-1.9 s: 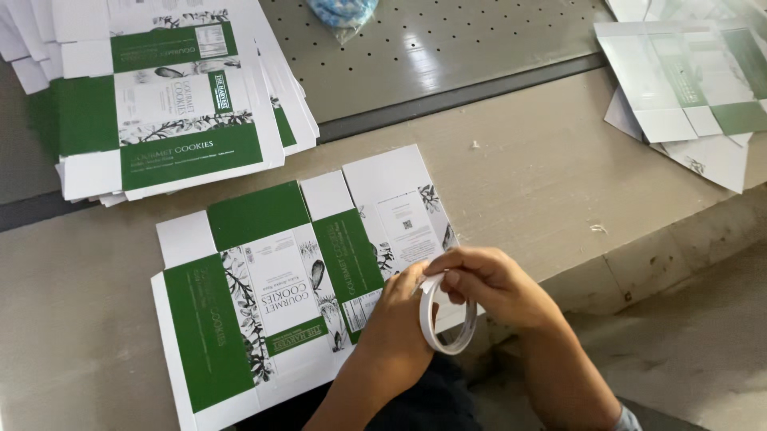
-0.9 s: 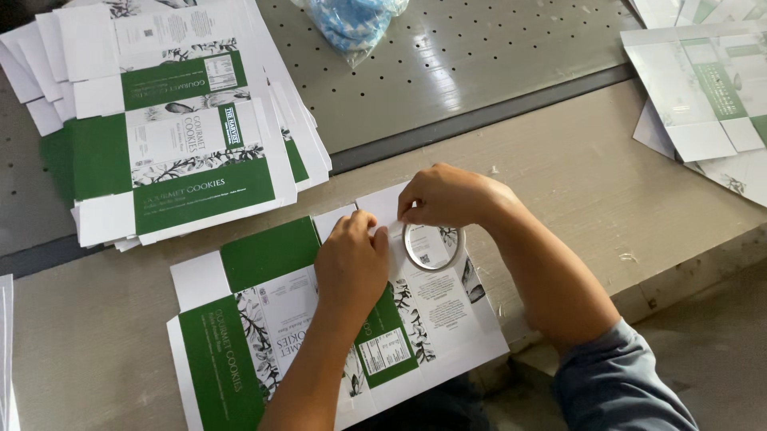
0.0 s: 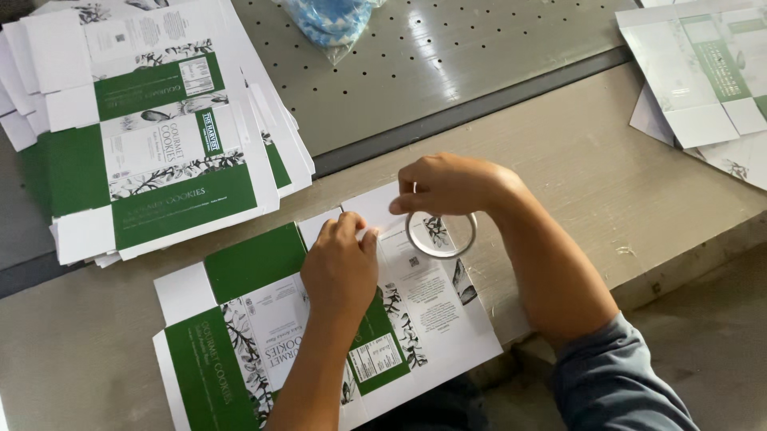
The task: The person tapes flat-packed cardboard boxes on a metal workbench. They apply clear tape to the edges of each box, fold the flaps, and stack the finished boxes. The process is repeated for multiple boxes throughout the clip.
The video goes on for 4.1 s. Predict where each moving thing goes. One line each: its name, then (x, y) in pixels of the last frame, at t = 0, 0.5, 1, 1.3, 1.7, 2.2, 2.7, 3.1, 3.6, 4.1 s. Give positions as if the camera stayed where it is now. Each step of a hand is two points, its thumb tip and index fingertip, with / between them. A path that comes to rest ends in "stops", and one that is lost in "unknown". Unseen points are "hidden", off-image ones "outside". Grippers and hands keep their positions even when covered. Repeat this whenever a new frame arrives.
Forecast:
roll of white tape: (441, 227) (456, 228) (456, 229) (466, 219) (466, 218) (448, 267) (356, 415) (275, 430) (233, 429) (225, 430)
green and white flat cookie box: (321, 314) (320, 313) (322, 314) (319, 314) (320, 315) (326, 327) (328, 326) (312, 342) (303, 342) (290, 345)
left hand: (372, 235)/(360, 231) (371, 235)/(361, 232) (389, 229)/(382, 201) (410, 218)/(384, 195) (417, 215)/(377, 190) (388, 271)/(369, 234) outside/(158, 424) outside outside outside
right hand: (396, 205)/(409, 207) (411, 219)/(426, 207) (410, 219)/(423, 205) (439, 202)/(441, 197) (441, 198)/(441, 198) (418, 244)/(406, 244) (326, 385)/(321, 387) (238, 429)/(242, 420) outside outside

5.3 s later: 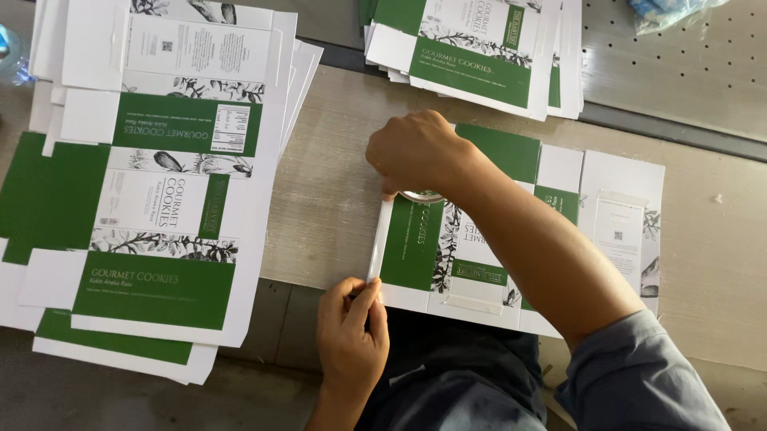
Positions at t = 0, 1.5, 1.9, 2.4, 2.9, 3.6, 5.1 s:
roll of white tape: (422, 190) (420, 163) hidden hidden hidden (534, 306) (542, 328)
green and white flat cookie box: (523, 230) (518, 236) (517, 234) (515, 234) (515, 233) (525, 238) (173, 175)
green and white flat cookie box: (470, 22) (470, 22) (470, 22) (470, 22) (470, 22) (470, 22) (523, 239)
left hand: (372, 292)/(378, 280) (380, 225)/(385, 179) (377, 226)/(386, 180) (380, 222)/(386, 182) (382, 218)/(390, 203) (389, 216)/(384, 194) (493, 174)/(457, 144)
right hand: (387, 198)/(403, 178) (388, 156)/(386, 152) (371, 150)/(375, 159) (375, 150)/(380, 161) (310, 161)/(312, 167) (547, 271)/(523, 263) (580, 308)/(560, 292)

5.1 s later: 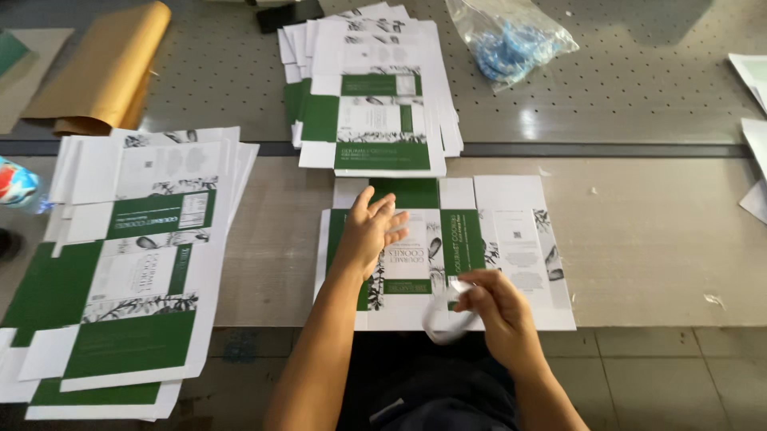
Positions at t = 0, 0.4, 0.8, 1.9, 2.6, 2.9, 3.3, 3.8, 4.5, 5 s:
roll of white tape: (453, 314) (422, 321) (417, 346) (431, 351) (430, 349) (461, 347) (461, 349) (465, 349) (562, 358) (560, 348)
left hand: (389, 202)/(369, 189) (341, 290)/(335, 266) (359, 307)/(362, 292) (368, 310)/(374, 301) (382, 309)/(378, 303) (381, 310)/(377, 303) (381, 311)/(376, 302) (417, 321)/(401, 293) (451, 311)/(437, 285) (495, 305)/(494, 292)
right hand: (477, 289)/(460, 281) (427, 297)/(418, 292) (406, 313)/(405, 316) (414, 312)/(414, 319) (411, 313)/(412, 317) (444, 320)/(420, 318) (442, 317)/(420, 319) (458, 321)/(452, 319) (555, 331)/(542, 328) (542, 311)/(532, 316)

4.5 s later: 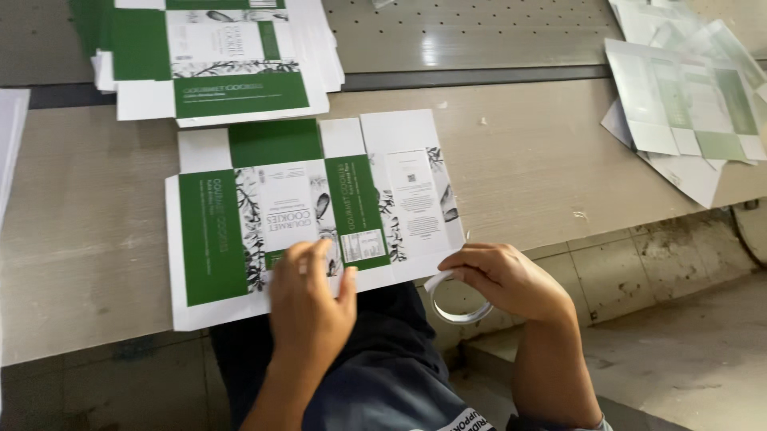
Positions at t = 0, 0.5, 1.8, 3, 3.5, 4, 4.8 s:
roll of white tape: (461, 296) (459, 285) (482, 277) (497, 270) (498, 289) (464, 217) (426, 156)
green and white flat cookie box: (318, 211) (319, 211) (315, 207) (328, 206) (327, 208) (329, 199) (322, 216)
left hand: (348, 269)/(329, 244) (395, 254)/(393, 239) (424, 250)/(425, 232) (454, 247)/(428, 218) (453, 247)/(426, 225) (433, 244)/(414, 216) (366, 137)/(365, 137)
right hand: (453, 271)/(442, 269) (441, 252)/(432, 258) (458, 254)/(442, 257) (479, 244)/(472, 246) (499, 272)/(477, 263) (459, 196)/(442, 191) (404, 135)/(397, 139)

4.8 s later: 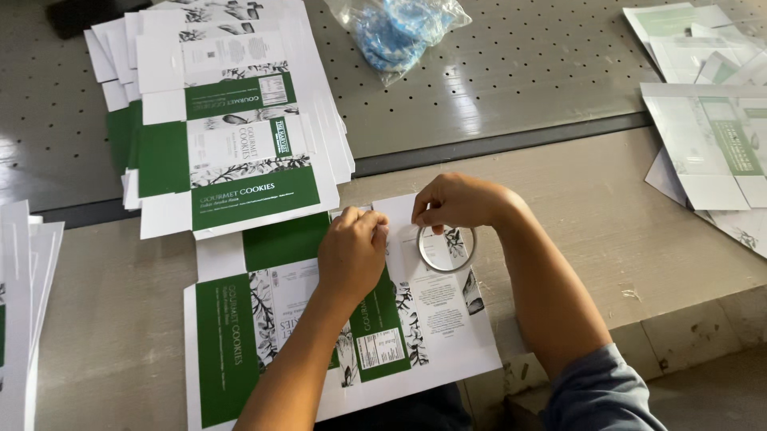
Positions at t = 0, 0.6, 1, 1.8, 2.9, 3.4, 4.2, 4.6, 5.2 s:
roll of white tape: (446, 243) (445, 246) (463, 238) (471, 243) (478, 239) (497, 266) (430, 263) (309, 332) (221, 394)
left hand: (380, 229)/(380, 227) (391, 231)/(383, 225) (394, 235)/(383, 226) (393, 233)/(383, 225) (437, 222)/(407, 204) (440, 224)/(404, 197) (291, 353)/(273, 321) outside outside
right hand: (420, 224)/(414, 226) (419, 227)/(413, 230) (430, 217)/(437, 223) (431, 228)/(446, 225) (463, 217)/(461, 218) (467, 246)/(464, 247) (423, 247)/(409, 248) (277, 329)/(282, 326) (180, 408)/(200, 415)

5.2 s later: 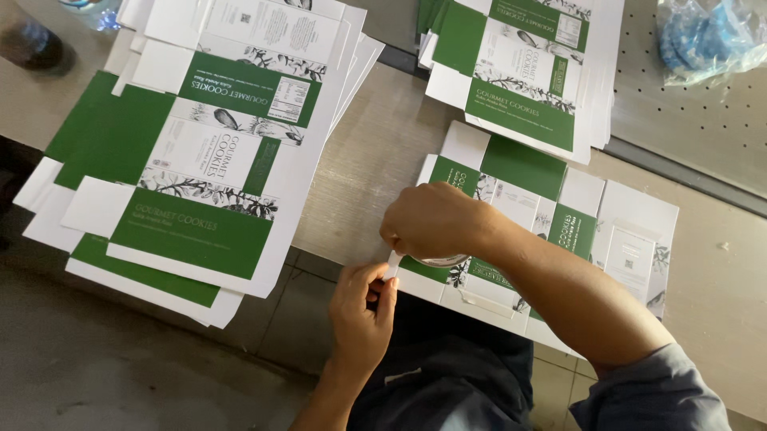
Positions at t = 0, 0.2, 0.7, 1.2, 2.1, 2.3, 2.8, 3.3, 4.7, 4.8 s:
roll of white tape: (440, 250) (439, 251) (437, 249) (453, 239) (489, 163) (486, 146) (456, 245) (442, 245) (452, 181) (454, 175)
green and white flat cookie box: (531, 244) (531, 245) (530, 242) (539, 245) (548, 249) (550, 247) (541, 248) (547, 245) (550, 250) (551, 250)
green and white flat cookie box: (520, 42) (520, 42) (520, 42) (520, 42) (526, 39) (528, 24) (531, 13) stops
right hand: (403, 240)/(412, 256) (404, 239)/(407, 253) (416, 231)/(424, 247) (418, 215)/(413, 223) (496, 125)/(484, 130) (491, 103)/(472, 92) (442, 220)/(440, 235) (408, 236)/(408, 246) (418, 197)/(422, 183) (422, 188)/(425, 175)

